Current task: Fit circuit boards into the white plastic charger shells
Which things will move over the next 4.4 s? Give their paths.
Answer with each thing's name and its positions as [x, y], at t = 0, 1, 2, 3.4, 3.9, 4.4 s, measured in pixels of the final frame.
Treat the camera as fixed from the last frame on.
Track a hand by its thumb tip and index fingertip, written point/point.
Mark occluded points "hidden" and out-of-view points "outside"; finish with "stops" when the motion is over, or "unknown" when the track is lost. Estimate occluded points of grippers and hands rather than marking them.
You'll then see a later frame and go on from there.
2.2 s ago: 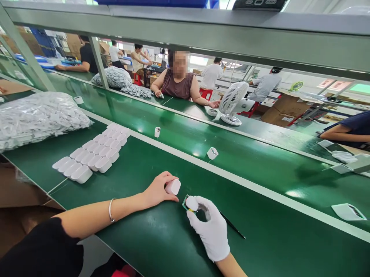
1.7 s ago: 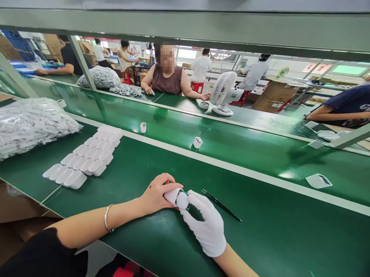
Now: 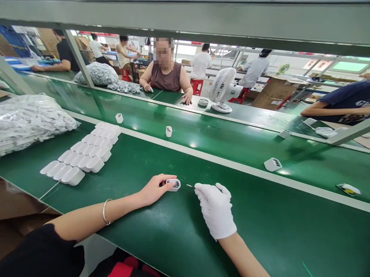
white plastic charger shell: [173, 185] [178, 192] stops
circuit board with white disc: [173, 184] [178, 192] stops
black tweezers: [201, 190] [195, 191] [194, 189] [196, 193] [197, 192] [200, 191]
left hand: [174, 183]/[177, 178] [181, 194]/[183, 188] [181, 195]/[183, 189] stops
right hand: [202, 187]/[193, 187] [199, 189]/[189, 189] [197, 187]/[187, 189] [198, 192]/[195, 199] [199, 189]/[189, 193] [204, 190]/[191, 191]

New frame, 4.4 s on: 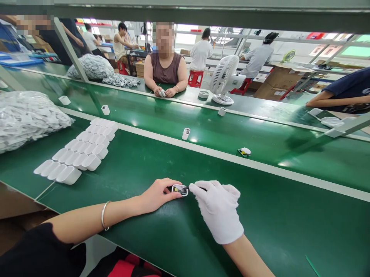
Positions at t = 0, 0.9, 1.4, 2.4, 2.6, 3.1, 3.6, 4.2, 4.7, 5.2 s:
white plastic charger shell: [180, 190] [179, 191] [179, 191] [168, 192] [181, 196] [192, 191] [211, 143] [179, 140] stops
white plastic charger shell: [71, 176] [71, 176] [71, 176] [71, 176] [71, 176] [71, 176] [71, 176] [77, 178] [151, 203] [162, 195]
circuit board with white disc: [245, 152] [245, 152] [245, 152] [245, 152] [245, 152] [245, 152] [245, 152] [141, 138] [142, 215] [157, 210]
left hand: [181, 193]/[184, 188] [181, 194]/[184, 187] [181, 193]/[185, 187] [170, 175]/[175, 174] [168, 173]/[173, 172] [169, 177]/[174, 177] [114, 164]/[114, 152] [74, 179]/[78, 181] [143, 215]/[146, 214] [156, 206]/[170, 193]
right hand: [204, 186]/[191, 188] [208, 189]/[194, 189] [205, 190]/[194, 192] [175, 188]/[170, 195] [189, 180]/[184, 181] [197, 176]/[191, 174] [214, 139]/[214, 135] [158, 138]/[164, 130] [170, 206]/[174, 183] [170, 207]/[167, 194]

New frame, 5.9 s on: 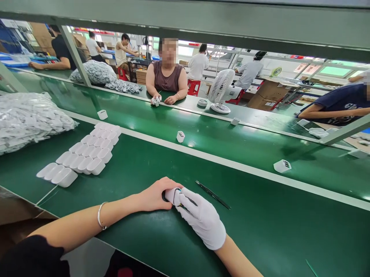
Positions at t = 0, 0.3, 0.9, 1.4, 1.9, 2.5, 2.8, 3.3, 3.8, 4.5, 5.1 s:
white plastic charger shell: [172, 196] [172, 197] [173, 198] [175, 208] [173, 199] [175, 194] stops
circuit board with white disc: [177, 198] [177, 199] [174, 203] [176, 216] [171, 206] [175, 194] [175, 193] [177, 195] stops
black tweezers: [213, 195] [213, 195] [213, 195] [213, 195] [205, 195] [194, 194] [195, 193] [195, 195] [194, 195] [193, 194] [192, 192]
left hand: [169, 204]/[184, 189] [170, 205]/[185, 188] [173, 206]/[184, 191] [176, 219]/[186, 203] [171, 208]/[183, 189] [173, 201]/[180, 193] stops
right hand: [185, 202]/[179, 190] [184, 202]/[179, 191] [182, 194]/[182, 175] [175, 206]/[172, 202] [192, 192]/[188, 186] [204, 195]/[190, 190] [208, 196]/[191, 190] [205, 197]/[191, 191] unknown

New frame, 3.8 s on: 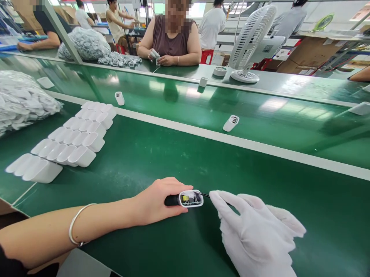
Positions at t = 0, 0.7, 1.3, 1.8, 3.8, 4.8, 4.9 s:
white plastic charger shell: [191, 199] [190, 201] [191, 202] [192, 203] [241, 127] [217, 120] [217, 120]
white plastic charger shell: [95, 142] [95, 142] [95, 142] [95, 142] [100, 136] [171, 174] [174, 182]
circuit board with white disc: hidden hidden hidden outside outside [235, 198] [217, 212]
black tweezers: [223, 205] [221, 204] [220, 202] [219, 205] [228, 197] stops
left hand: [186, 208]/[196, 192] [185, 207]/[196, 193] [185, 207]/[196, 195] [186, 208]/[197, 195] [106, 147]/[113, 139] [175, 190]/[176, 166] [181, 202]/[178, 183]

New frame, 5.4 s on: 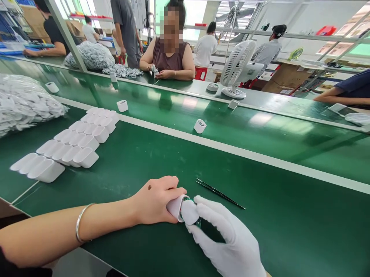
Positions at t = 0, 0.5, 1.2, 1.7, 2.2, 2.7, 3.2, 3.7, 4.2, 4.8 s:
white plastic charger shell: [177, 208] [178, 209] [187, 234] [183, 203] [184, 202] [185, 204] [185, 205] stops
circuit board with white disc: [190, 212] [188, 214] [192, 234] [184, 203] [185, 202] [186, 203] [187, 205] stops
black tweezers: [220, 194] [220, 194] [220, 194] [216, 194] [208, 201] [206, 203] [210, 203] [206, 204] [206, 205] [209, 207]
left hand: [179, 209]/[182, 197] [181, 204]/[182, 196] [191, 233]/[194, 217] [182, 217]/[191, 193] [184, 206]/[191, 201] [184, 205]/[193, 202] [185, 209]/[191, 197] [184, 219]/[191, 208] stops
right hand: [198, 217]/[192, 208] [195, 224]/[184, 206] [182, 231]/[186, 231] [217, 189]/[211, 190] [240, 208]/[210, 200] [231, 203]/[203, 202] [244, 216]/[211, 207] [234, 213]/[201, 201] [228, 211]/[199, 203] [243, 211]/[209, 207]

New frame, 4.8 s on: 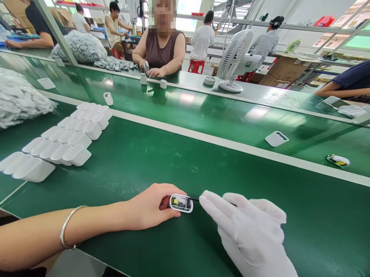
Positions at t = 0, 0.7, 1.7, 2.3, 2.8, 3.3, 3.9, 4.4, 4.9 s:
white plastic charger shell: [181, 203] [181, 203] [189, 212] [215, 178] [231, 158] [233, 130] stops
white plastic charger shell: [78, 155] [78, 155] [78, 155] [78, 155] [117, 153] [175, 170] [171, 164] [173, 167] [176, 171]
circuit board with white disc: [181, 203] [181, 203] [190, 224] [220, 181] [237, 156] hidden hidden hidden hidden
circuit board with white disc: [338, 161] [338, 161] [338, 161] [338, 161] [338, 161] [274, 133] [187, 162] [174, 178] [170, 179]
black tweezers: [204, 202] [204, 202] [232, 213] stops
left hand: [179, 213]/[187, 203] [179, 214]/[187, 204] [187, 239]/[193, 198] [152, 183]/[149, 171] [115, 156]/[116, 161] [178, 184]/[176, 151] [170, 170]/[178, 152] [167, 172]/[180, 155] [168, 173]/[183, 160]

